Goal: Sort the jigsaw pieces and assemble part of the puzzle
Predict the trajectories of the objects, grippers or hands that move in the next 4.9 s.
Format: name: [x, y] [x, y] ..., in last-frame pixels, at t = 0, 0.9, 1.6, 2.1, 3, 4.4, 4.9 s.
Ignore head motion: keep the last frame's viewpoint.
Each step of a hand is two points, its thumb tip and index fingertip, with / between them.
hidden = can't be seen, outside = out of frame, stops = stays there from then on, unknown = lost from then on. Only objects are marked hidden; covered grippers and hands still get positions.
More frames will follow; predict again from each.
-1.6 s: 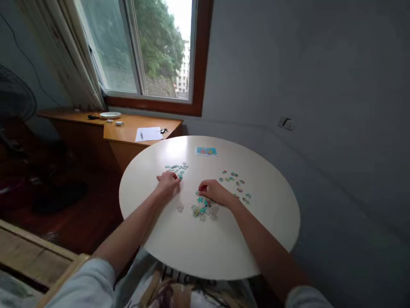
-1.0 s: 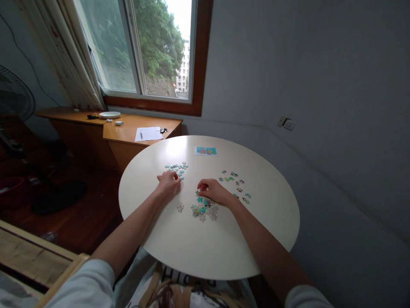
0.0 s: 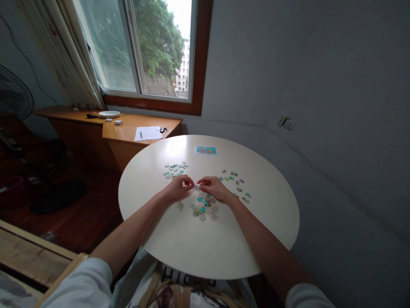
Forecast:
pale green jigsaw piece: [196, 187] [195, 186] [185, 181] stops
left hand: [193, 186]/[194, 187] [192, 185]/[192, 186] [183, 178]/[183, 181] [181, 178]/[182, 180] [181, 178]/[181, 181] stops
right hand: [199, 189]/[196, 185] [198, 187]/[196, 186] [199, 203]/[198, 198] [200, 201]/[198, 197] [199, 199]/[197, 195] [198, 198]/[196, 194] [198, 193]/[198, 194]

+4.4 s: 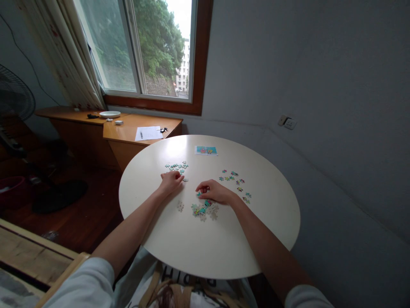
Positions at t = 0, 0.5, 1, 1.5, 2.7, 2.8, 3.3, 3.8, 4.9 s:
turquoise jigsaw piece: [199, 194] [199, 194] [199, 193] [197, 188] [168, 170] [164, 170] [158, 173] stops
blue-green jigsaw piece with grey back: [181, 204] [181, 204] [181, 204] [181, 204] hidden hidden [179, 206] [180, 204] [193, 186]
left hand: [183, 175]/[180, 182] [183, 175]/[179, 182] [186, 177]/[184, 183] [195, 189]/[195, 192] [168, 168]/[166, 174] [164, 167]/[163, 172] [156, 171]/[155, 175] [157, 171]/[154, 175] [184, 174]/[179, 180]
right hand: [198, 198]/[196, 194] [198, 193]/[198, 194] [199, 191]/[198, 192] [197, 188]/[196, 189] [178, 210]/[172, 203] [179, 210]/[174, 206] [180, 210]/[178, 208] [180, 210]/[179, 207] [193, 182]/[194, 188]

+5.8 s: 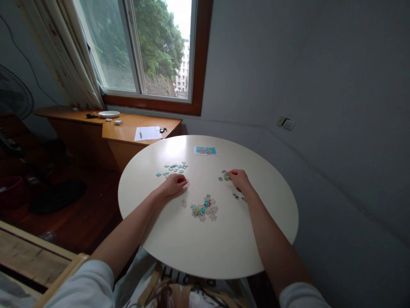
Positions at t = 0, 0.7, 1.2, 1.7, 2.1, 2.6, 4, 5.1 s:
blue-green jigsaw piece with grey back: [226, 175] [227, 186] hidden hidden hidden hidden hidden hidden
pink jigsaw piece: [208, 197] [208, 197] [208, 197] [209, 196] [206, 189] [203, 182] [217, 175] [217, 174]
right hand: [225, 172]/[228, 177] [225, 184]/[227, 185] [211, 196]/[207, 193] [208, 198]/[208, 197] [205, 191]/[208, 189] [205, 185]/[206, 183] [221, 177]/[215, 178] [209, 184]/[207, 184]

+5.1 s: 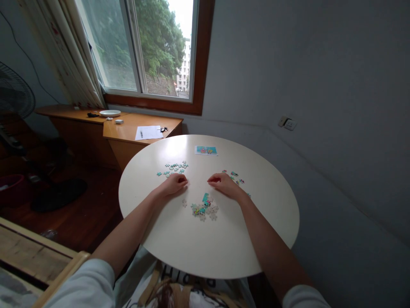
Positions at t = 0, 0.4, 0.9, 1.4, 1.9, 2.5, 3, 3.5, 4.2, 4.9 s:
multicolored jigsaw piece: hidden hidden hidden hidden hidden hidden [208, 194] [209, 190] [206, 181] [220, 175]
right hand: [209, 184]/[207, 184] [208, 204]/[203, 197] [208, 201]/[205, 196] [207, 197]/[206, 196] [208, 201]/[204, 196] [207, 198]/[204, 194] [208, 198]/[206, 194] [207, 195]/[208, 193] [204, 180]/[205, 178] [220, 174]/[218, 175]

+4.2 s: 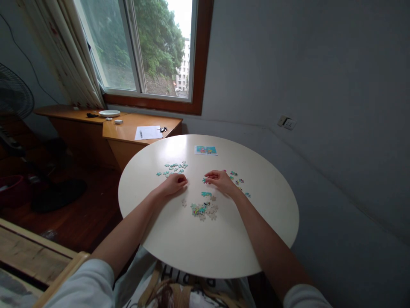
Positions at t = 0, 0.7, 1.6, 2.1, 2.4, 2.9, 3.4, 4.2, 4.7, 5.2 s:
multicolored jigsaw piece: [205, 181] [219, 175] [216, 181] hidden hidden hidden hidden hidden hidden hidden
turquoise jigsaw piece: [204, 193] [204, 193] [204, 193] [204, 193] [204, 193] [203, 193] [199, 191] [195, 188] [192, 182] [182, 172]
turquoise jigsaw piece: [208, 194] [208, 194] [208, 194] [208, 194] [207, 193] [206, 192] [202, 190] [198, 188] [199, 187] [199, 184]
left hand: [187, 182]/[185, 186] [187, 182]/[185, 186] [188, 182]/[186, 186] [187, 182]/[185, 186] [187, 182]/[186, 185] [187, 182]/[185, 185] [193, 185]/[191, 188] [193, 187]/[193, 191] [190, 182]/[189, 186] [184, 171]/[181, 177]
right hand: [204, 180]/[204, 177] [220, 174]/[218, 174] [216, 182]/[214, 181] [205, 191]/[206, 190] [206, 195]/[205, 192] [206, 195]/[206, 193] [200, 193]/[201, 191] [197, 188]/[198, 186] [197, 187]/[198, 184] [199, 184]/[199, 181]

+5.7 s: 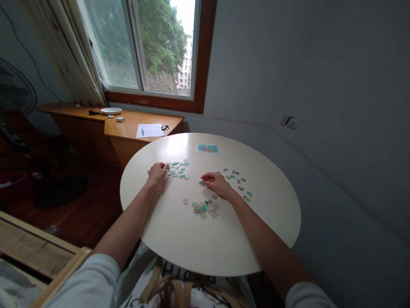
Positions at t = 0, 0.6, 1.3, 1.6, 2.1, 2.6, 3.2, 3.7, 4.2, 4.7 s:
turquoise jigsaw piece: [167, 167] [164, 171] [163, 173] [163, 174] [163, 174] [163, 174] [163, 174] hidden hidden hidden
turquoise jigsaw piece: [202, 183] [202, 183] [201, 184] [201, 184] [201, 183] [199, 184] [199, 184] [180, 170] [173, 169] [160, 165]
left hand: [168, 165]/[167, 171] [164, 170]/[163, 173] [163, 171]/[161, 174] [163, 170]/[161, 173] [189, 174]/[188, 177] [197, 187]/[198, 185] [198, 186]/[199, 185] [182, 170]/[180, 171] [175, 168]/[173, 170] [161, 165]/[161, 166]

